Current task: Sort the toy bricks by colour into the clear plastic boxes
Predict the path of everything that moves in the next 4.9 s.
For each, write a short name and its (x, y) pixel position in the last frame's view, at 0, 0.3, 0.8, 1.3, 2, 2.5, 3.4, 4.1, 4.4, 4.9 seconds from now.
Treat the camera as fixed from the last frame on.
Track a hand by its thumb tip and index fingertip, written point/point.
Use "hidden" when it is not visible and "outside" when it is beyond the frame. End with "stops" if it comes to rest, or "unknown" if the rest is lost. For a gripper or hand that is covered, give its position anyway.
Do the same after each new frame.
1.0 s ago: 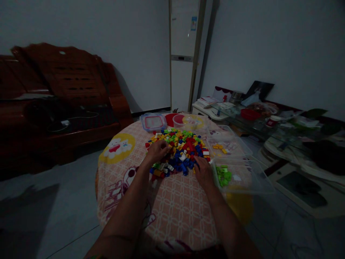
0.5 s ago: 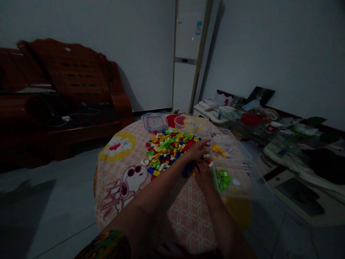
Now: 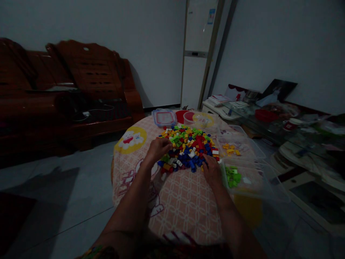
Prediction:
yellow toy brick: hidden hidden (174, 152) (198, 146) hidden hidden hidden hidden hidden hidden
left hand: (172, 145)/(172, 146) (170, 168)/(166, 163) (173, 150)/(173, 149) (200, 145)/(197, 145) (183, 140)/(184, 136) (170, 146)/(168, 147) (211, 142)/(210, 145) (167, 142)/(168, 143) (167, 151)/(169, 148) (166, 149)/(167, 148)

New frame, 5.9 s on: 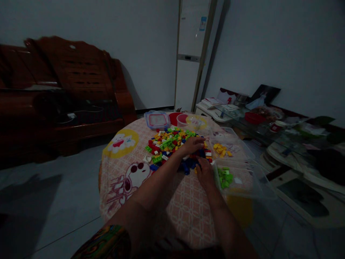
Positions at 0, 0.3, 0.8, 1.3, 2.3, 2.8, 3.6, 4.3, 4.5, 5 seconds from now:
yellow toy brick: hidden hidden hidden hidden hidden hidden hidden (161, 151) (170, 149) hidden
left hand: (205, 146)/(207, 141) (175, 145)/(177, 144) (158, 153)/(160, 152) (168, 149)/(167, 147) (200, 149)/(204, 147) (177, 148)/(181, 145) (163, 150)/(164, 149) (162, 154)/(162, 151) (172, 151)/(171, 148) (199, 146)/(202, 140)

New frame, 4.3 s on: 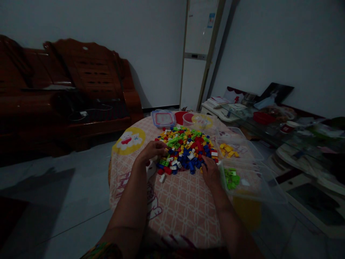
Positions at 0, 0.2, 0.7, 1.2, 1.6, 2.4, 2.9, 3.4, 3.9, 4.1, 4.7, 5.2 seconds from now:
yellow toy brick: (167, 150) (175, 148) hidden hidden hidden hidden hidden hidden hidden hidden hidden hidden
left hand: (168, 152)/(167, 150) (177, 150)/(177, 147) (205, 145)/(208, 139) (163, 154)/(162, 155) (166, 160)/(164, 160) (167, 154)/(163, 156) (198, 148)/(195, 149) (206, 146)/(208, 142) (166, 152)/(166, 153) (166, 154)/(166, 153) (167, 158)/(166, 159) (168, 158)/(167, 158)
right hand: (203, 164)/(200, 156) (203, 164)/(200, 156) (203, 164)/(200, 156) (203, 164)/(201, 156) (204, 164)/(201, 156) (206, 163)/(203, 162) (206, 163)/(204, 167) (206, 163)/(204, 166) (205, 164)/(203, 167) (207, 161)/(205, 163) (221, 168)/(219, 163) (225, 167)/(226, 162)

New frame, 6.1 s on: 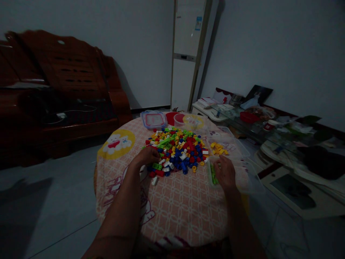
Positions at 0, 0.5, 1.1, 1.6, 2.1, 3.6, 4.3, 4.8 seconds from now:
yellow toy brick: hidden (158, 155) (193, 145) hidden hidden hidden hidden hidden
left hand: (159, 161)/(158, 161) (159, 156)/(155, 158) (197, 147)/(193, 148) (182, 147)/(183, 146) (161, 154)/(162, 153) (173, 147)/(175, 146) (174, 151)/(175, 148) (169, 148)/(171, 144)

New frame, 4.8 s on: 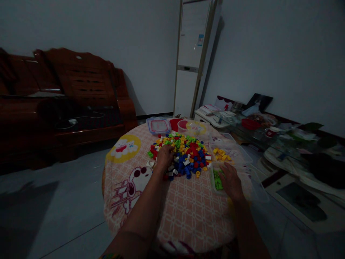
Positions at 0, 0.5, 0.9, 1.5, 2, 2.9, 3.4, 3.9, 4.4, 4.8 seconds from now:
left hand: (173, 153)/(175, 149) (174, 156)/(178, 152) (181, 155)/(185, 154) (183, 154)/(183, 153) (192, 154)/(191, 154) (194, 156)/(197, 150) (183, 158)/(185, 155) (182, 158)/(185, 155) (181, 158)/(184, 155) (179, 158)/(182, 154)

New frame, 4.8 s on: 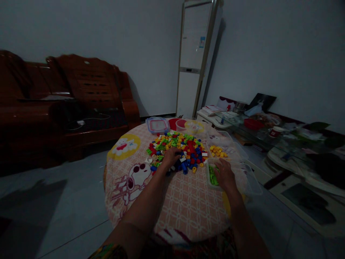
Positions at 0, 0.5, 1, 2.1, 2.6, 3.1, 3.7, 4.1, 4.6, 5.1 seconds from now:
left hand: (179, 156)/(182, 153) (179, 157)/(184, 153) (182, 156)/(184, 153) (181, 156)/(185, 152) (169, 147)/(171, 143) unknown

